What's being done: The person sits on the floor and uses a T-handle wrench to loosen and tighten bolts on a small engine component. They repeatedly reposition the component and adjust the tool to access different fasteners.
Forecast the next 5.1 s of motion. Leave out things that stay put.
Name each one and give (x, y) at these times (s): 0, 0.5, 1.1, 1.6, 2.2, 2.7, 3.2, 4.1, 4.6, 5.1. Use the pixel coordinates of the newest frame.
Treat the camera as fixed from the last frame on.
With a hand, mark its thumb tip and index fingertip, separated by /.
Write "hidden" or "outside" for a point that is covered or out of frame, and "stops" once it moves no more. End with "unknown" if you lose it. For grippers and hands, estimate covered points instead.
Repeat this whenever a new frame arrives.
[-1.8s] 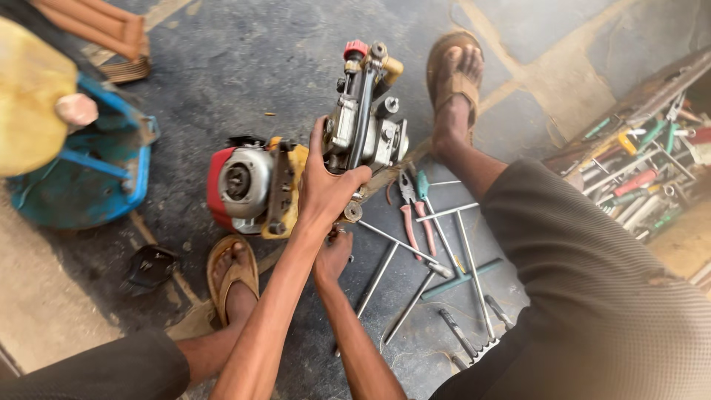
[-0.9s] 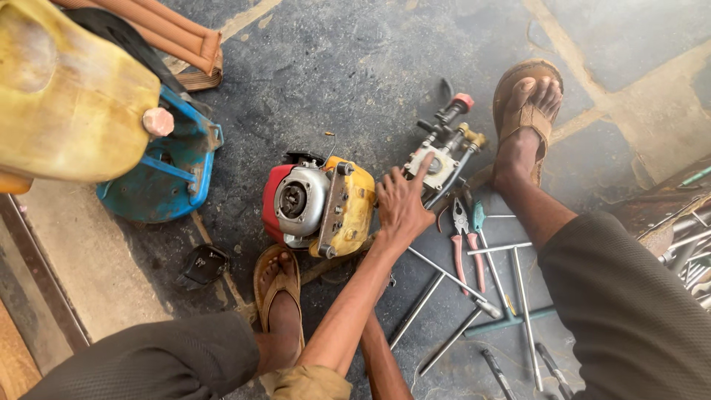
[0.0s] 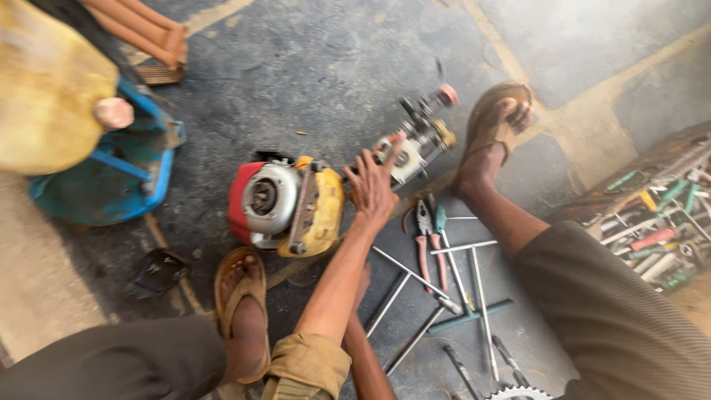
metal pump assembly with red knob: (413, 148) (408, 124) (408, 124) (408, 124) (408, 124) (395, 149) (324, 214) (332, 247) (312, 225) (310, 238)
small red engine with yellow fuel tank: (286, 204) (286, 204) (292, 197) (247, 122) (233, 103) stops
left hand: (396, 193)/(401, 132) (416, 177)/(404, 129) (334, 226)/(337, 163) (185, 152)/(236, 136) (220, 184)/(234, 140) (285, 199)/(285, 159) (306, 247)/(298, 185) (283, 241)/(298, 223) (280, 240)/(274, 209) (287, 257)/(280, 211)
right hand: (510, 115)/(520, 103) (346, 242)/(361, 239) (334, 248)/(337, 246) (336, 251)/(338, 249) (386, 193)/(405, 195) (367, 187)/(362, 195) (275, 273)/(274, 268) (358, 219)/(371, 215) (337, 206)/(343, 199) (334, 223)/(333, 212)

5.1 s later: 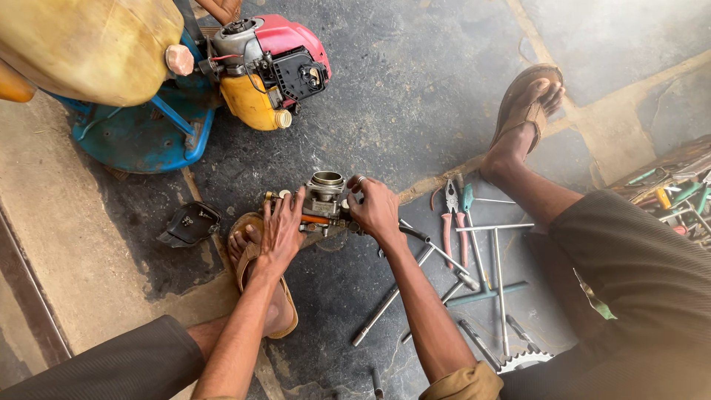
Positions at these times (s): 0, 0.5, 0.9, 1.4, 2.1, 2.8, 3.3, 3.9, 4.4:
metal pump assembly with red knob: (328, 208) (336, 198) (341, 189) (339, 191) (339, 184) (333, 185) stops
large steel T-handle socket wrench: (427, 252) (427, 252) (427, 252) (418, 259) (281, 193) hidden (209, 131) (207, 112) (230, 102)
left hand: (301, 230)/(299, 183) (302, 211)/(329, 164) (322, 210)/(320, 148) (339, 219)/(317, 153) (342, 215)/(322, 140) (340, 211)/(325, 138) (342, 211)/(325, 139) stops
right hand: (351, 195)/(351, 185) (344, 174)/(354, 167) (404, 150)/(409, 165) (415, 235)/(405, 223) (351, 158)/(349, 152) (323, 114)/(325, 106) (310, 114)/(260, 91) (317, 90)/(286, 58) (320, 111)/(305, 98)

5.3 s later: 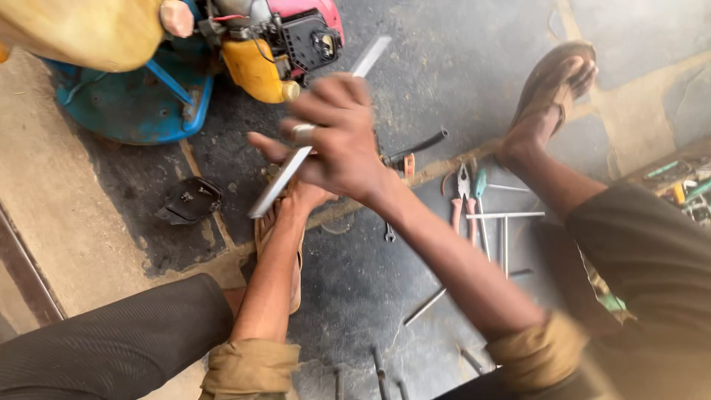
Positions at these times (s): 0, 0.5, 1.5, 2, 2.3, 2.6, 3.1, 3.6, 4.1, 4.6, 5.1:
metal pump assembly with red knob: (383, 164) (338, 173) (334, 176) (336, 160) (339, 161) (338, 161) (333, 162) (339, 162) stops
large steel T-handle socket wrench: (320, 129) (339, 131) (346, 121) (337, 101) (342, 113) (341, 113) (338, 121) (344, 109) (341, 101) (372, 109) (352, 100)
left hand: (345, 196)/(327, 115) (351, 194)/(324, 116) (346, 189)/(331, 124) (342, 191)/(329, 109) (346, 193)/(329, 116) (348, 191)/(330, 113) (354, 180)/(324, 117) (346, 193)/(330, 111) stops
right hand: (261, 150)/(291, 139) (326, 74)/(322, 140) (300, 108)/(298, 91) (356, 90)/(307, 109) (365, 53)/(329, 98) (311, 73)/(310, 72) (263, 134)/(258, 105) (379, 66)/(315, 109) (342, 84)/(324, 73) (351, 68)/(351, 119) (315, 121)/(324, 95)

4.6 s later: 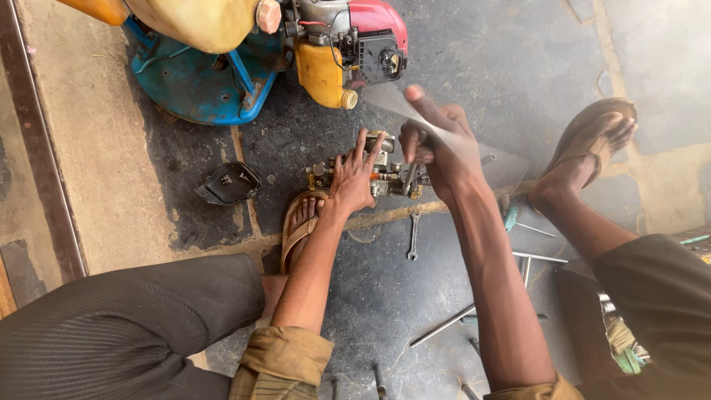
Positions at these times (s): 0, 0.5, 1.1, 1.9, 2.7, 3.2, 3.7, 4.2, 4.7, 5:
large steel T-handle socket wrench: (433, 131) (421, 119) (413, 107) (430, 121) (467, 105) (454, 109) (447, 97) (456, 85) (463, 91) (401, 122)
right hand: (424, 90)/(409, 137) (387, 132)/(391, 110) (413, 115)/(399, 124) (445, 99)/(411, 144) (472, 81)/(449, 125) (453, 91)/(437, 126) (436, 81)/(441, 78) (441, 59)/(437, 51) (413, 86)/(439, 86) (427, 81)/(395, 117)

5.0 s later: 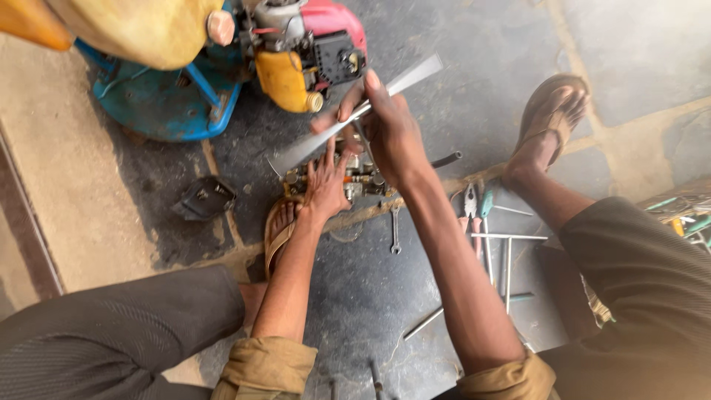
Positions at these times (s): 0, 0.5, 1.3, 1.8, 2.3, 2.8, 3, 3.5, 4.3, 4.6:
large steel T-handle socket wrench: (357, 118) (374, 86) (381, 85) (386, 90) (401, 92) (392, 101) (390, 77) (376, 76) (405, 87) (393, 94)
right hand: (374, 77)/(350, 113) (368, 85)/(372, 43) (382, 94)/(363, 92) (391, 88)/(382, 92) (361, 92)/(374, 90) (384, 87)/(382, 130) (398, 80)/(385, 100) (408, 73)/(360, 65) (425, 68)/(391, 88) (420, 60)/(386, 104)

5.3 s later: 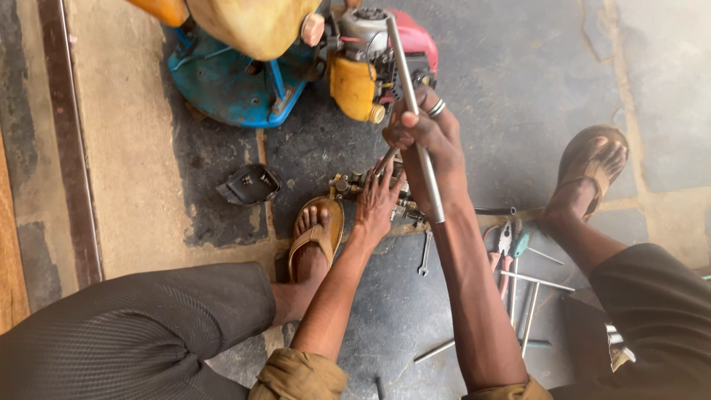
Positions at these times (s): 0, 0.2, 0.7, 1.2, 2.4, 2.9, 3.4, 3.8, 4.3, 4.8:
metal pump assembly with red knob: (398, 197) (397, 194) (394, 198) (411, 194) (412, 195) (412, 196) (409, 197) (407, 198) (415, 195) (416, 195)
large steel T-handle socket wrench: (412, 119) (405, 119) (381, 126) (327, 86) (323, 101) (322, 100) (310, 122) (270, 120) (331, 105) (320, 93)
left hand: (379, 201)/(407, 165) (383, 200)/(400, 176) (383, 203)/(399, 169) (400, 188)/(411, 147) (421, 193)/(411, 146) (424, 200)/(409, 149) (391, 194)/(409, 149) (390, 187)/(410, 145) (419, 186)/(407, 143) (398, 191)/(412, 150)
right hand: (405, 122)/(410, 115) (394, 121)/(399, 111) (366, 123)/(372, 120) (325, 81)/(335, 54) (282, 125)/(311, 119) (310, 55)/(309, 71) (267, 109)/(273, 93) (286, 104)/(260, 136) (342, 62)/(313, 91) (284, 126)/(328, 51)

